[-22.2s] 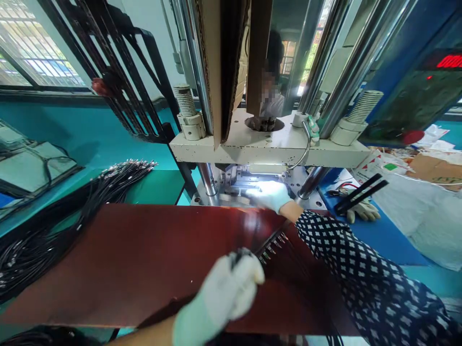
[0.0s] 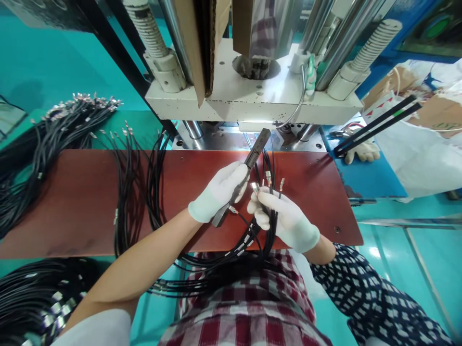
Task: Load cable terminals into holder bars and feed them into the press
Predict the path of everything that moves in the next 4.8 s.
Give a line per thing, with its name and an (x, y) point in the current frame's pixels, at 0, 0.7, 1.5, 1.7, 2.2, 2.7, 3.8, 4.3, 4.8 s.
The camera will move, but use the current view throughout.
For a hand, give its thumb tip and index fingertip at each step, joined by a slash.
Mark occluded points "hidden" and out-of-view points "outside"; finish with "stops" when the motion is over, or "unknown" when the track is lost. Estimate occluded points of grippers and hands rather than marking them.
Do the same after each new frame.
left hand: (249, 164)/(243, 185) (248, 165)/(245, 186) (249, 167)/(240, 184) (249, 166)/(242, 187) (249, 170)/(244, 189) (252, 172)/(246, 191) (252, 174)/(245, 190) (251, 174)/(246, 189) (255, 175)/(246, 191)
right hand: (257, 193)/(253, 200) (248, 195)/(242, 211) (242, 196)/(246, 207) (256, 192)/(257, 200) (255, 205)/(250, 210) (248, 201)/(255, 215) (251, 200)/(250, 199) (252, 196)/(252, 194) (249, 194)/(252, 203)

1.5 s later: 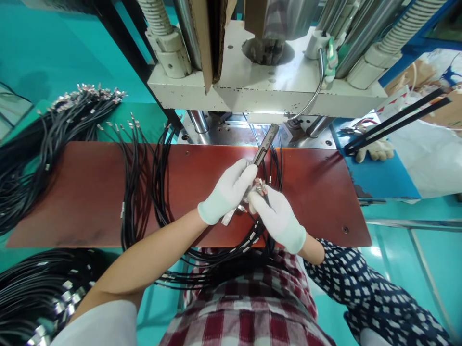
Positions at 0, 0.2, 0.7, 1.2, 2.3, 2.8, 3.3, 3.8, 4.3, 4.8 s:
metal holder bar: (253, 171) (250, 175) (252, 177) (255, 179) (255, 178) (254, 178) (255, 179) (257, 179) (258, 184) (261, 187)
left hand: (258, 163)/(248, 180) (259, 163)/(250, 184) (259, 166)/(252, 186) (261, 168)/(254, 188) (261, 171)/(254, 187) (261, 170)/(254, 186) (265, 172)/(254, 188) (265, 173)/(254, 188) (267, 177)/(259, 194) (270, 187)/(255, 196)
right hand: (249, 193)/(253, 204) (265, 190)/(265, 197) (263, 202)/(258, 208) (256, 199)/(263, 213) (259, 198)/(257, 196) (260, 193)/(260, 191) (257, 191)/(260, 200) (263, 202)/(265, 196) (269, 193)/(270, 204) (265, 191)/(271, 203)

